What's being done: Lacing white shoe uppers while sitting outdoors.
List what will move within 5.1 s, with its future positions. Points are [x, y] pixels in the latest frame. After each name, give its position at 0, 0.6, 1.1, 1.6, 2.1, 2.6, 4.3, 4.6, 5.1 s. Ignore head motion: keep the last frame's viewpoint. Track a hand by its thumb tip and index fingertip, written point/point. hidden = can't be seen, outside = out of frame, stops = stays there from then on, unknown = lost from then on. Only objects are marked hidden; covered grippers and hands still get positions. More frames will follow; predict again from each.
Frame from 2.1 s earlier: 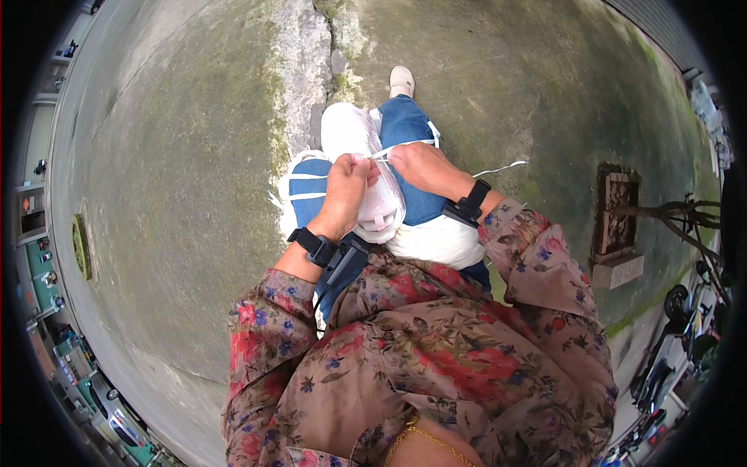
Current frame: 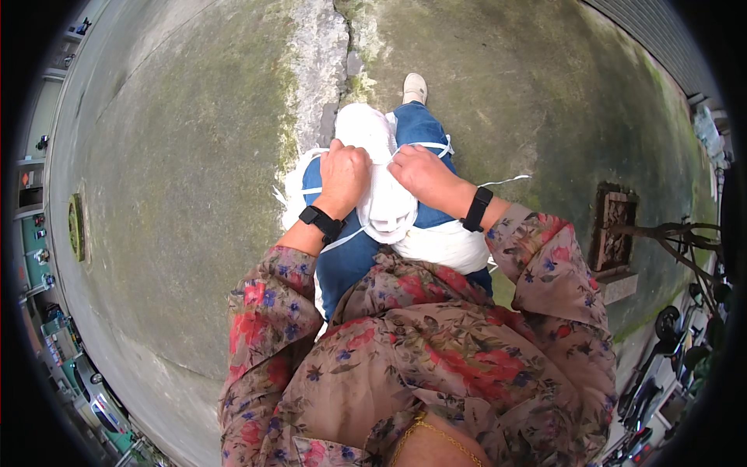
white shoe upper: [379, 175] [373, 172] [371, 174] [372, 169] [375, 160] [379, 181] stops
white shoelace: [393, 154] [404, 152] [405, 148] [409, 146] [434, 197] [384, 159] [463, 106] [431, 89] [433, 119]
left hand: [367, 163]/[361, 164] [362, 183]/[360, 170] [360, 181]/[360, 170] [363, 181]/[363, 170] [425, 213]/[424, 203] [377, 172]/[378, 166] [398, 155]/[406, 145] [401, 148]/[407, 133] [360, 169]/[365, 167]
right hand: [400, 180]/[395, 175] [376, 178]/[384, 174] [378, 175]/[382, 176] [373, 174]/[379, 171] [414, 164]/[408, 170] [388, 159]/[379, 156] unknown

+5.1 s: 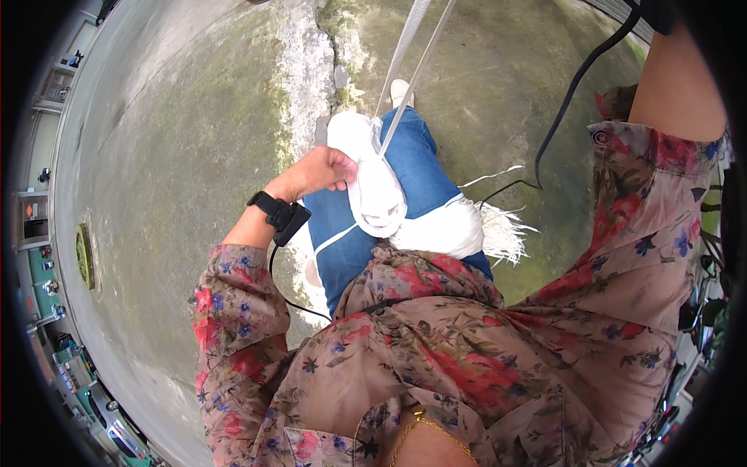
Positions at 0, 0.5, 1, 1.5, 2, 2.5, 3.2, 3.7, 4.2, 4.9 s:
white shoe upper: [369, 175] [367, 174] [367, 174] [367, 174] [366, 174] [366, 173] [377, 182] [372, 179] [370, 175] [359, 163]
white shoelace: [403, 105] [380, 147] [391, 159] [380, 160] [382, 156] [387, 155] [404, 151] [376, 126] [438, 141] [400, 159]
left hand: [348, 167]/[353, 165] [135, 186]/[135, 193] [304, 164]/[312, 170] [339, 181]/[343, 178] [340, 175]/[338, 178] [358, 182]/[347, 177] [377, 160]/[375, 154] [386, 131]/[381, 124] [354, 151]/[357, 145] [342, 162]/[340, 152]

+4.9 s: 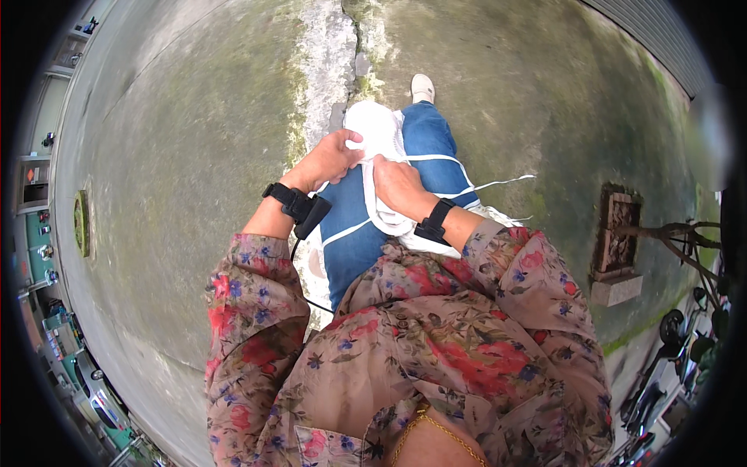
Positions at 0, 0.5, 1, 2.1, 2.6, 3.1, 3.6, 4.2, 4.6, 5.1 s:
white shoe upper: [378, 158] [385, 170] [384, 170] [384, 170] [384, 171] [387, 170] [392, 172] stops
white shoelace: [420, 158] [417, 152] [411, 143] [396, 161] [401, 156] [405, 158] [405, 161] [391, 166] [400, 165] [425, 162]
left hand: [362, 154]/[360, 144] [374, 155]/[377, 151] [200, 105]/[215, 111] [356, 180]/[355, 182] [363, 170]/[361, 174] [369, 189]/[366, 182] [386, 164]/[388, 159] [375, 181]/[375, 181] [387, 185]/[386, 185] [386, 176]/[389, 162]

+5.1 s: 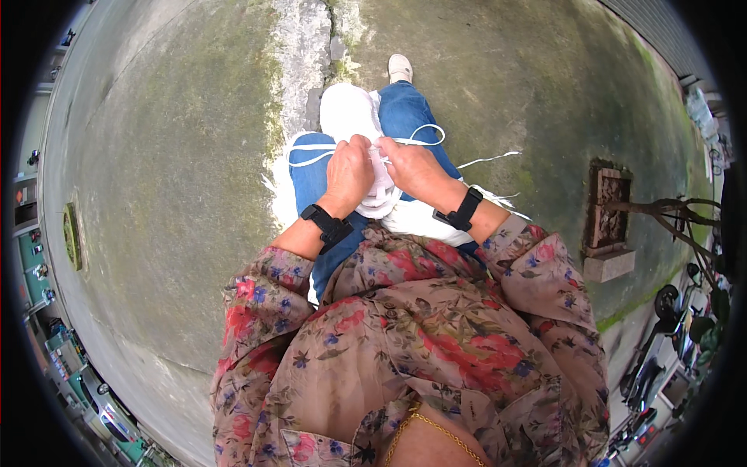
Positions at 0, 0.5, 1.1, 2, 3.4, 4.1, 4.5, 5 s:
white shoelace: [403, 141] [387, 146] [376, 130] [409, 141] [405, 152] [415, 155] [421, 157] [381, 135]
left hand: [363, 159]/[365, 144] [367, 154]/[357, 133] [378, 107]/[375, 122] [343, 182]/[345, 170] [353, 146]/[350, 140] [342, 145]/[346, 141] [354, 173]/[346, 169] [350, 177]/[340, 175]
right hand: [390, 162]/[384, 147] [378, 150]/[377, 135] [383, 150]/[383, 153] [377, 161]/[377, 154] [433, 134]/[418, 143] [574, 151]/[566, 153] [558, 143]/[552, 138] [392, 131]/[388, 126]

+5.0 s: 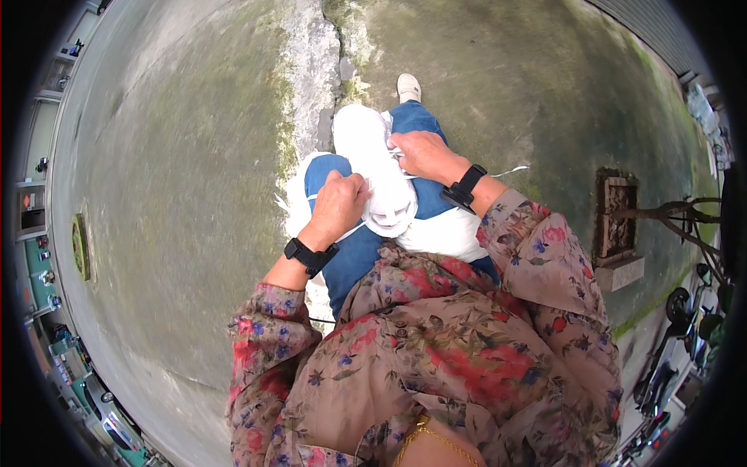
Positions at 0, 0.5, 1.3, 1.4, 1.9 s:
white shoelace: [394, 155] [331, 203] [368, 188] [368, 187] [395, 183]
left hand: [365, 197]/[356, 195] [252, 240]/[249, 241] [368, 192]/[360, 191] [369, 192]/[360, 191] [371, 186]/[358, 193]
right hand: [404, 151]/[401, 146] [407, 171]/[412, 160] [400, 196]/[406, 195] [401, 191]/[402, 186] [400, 189]/[384, 174]

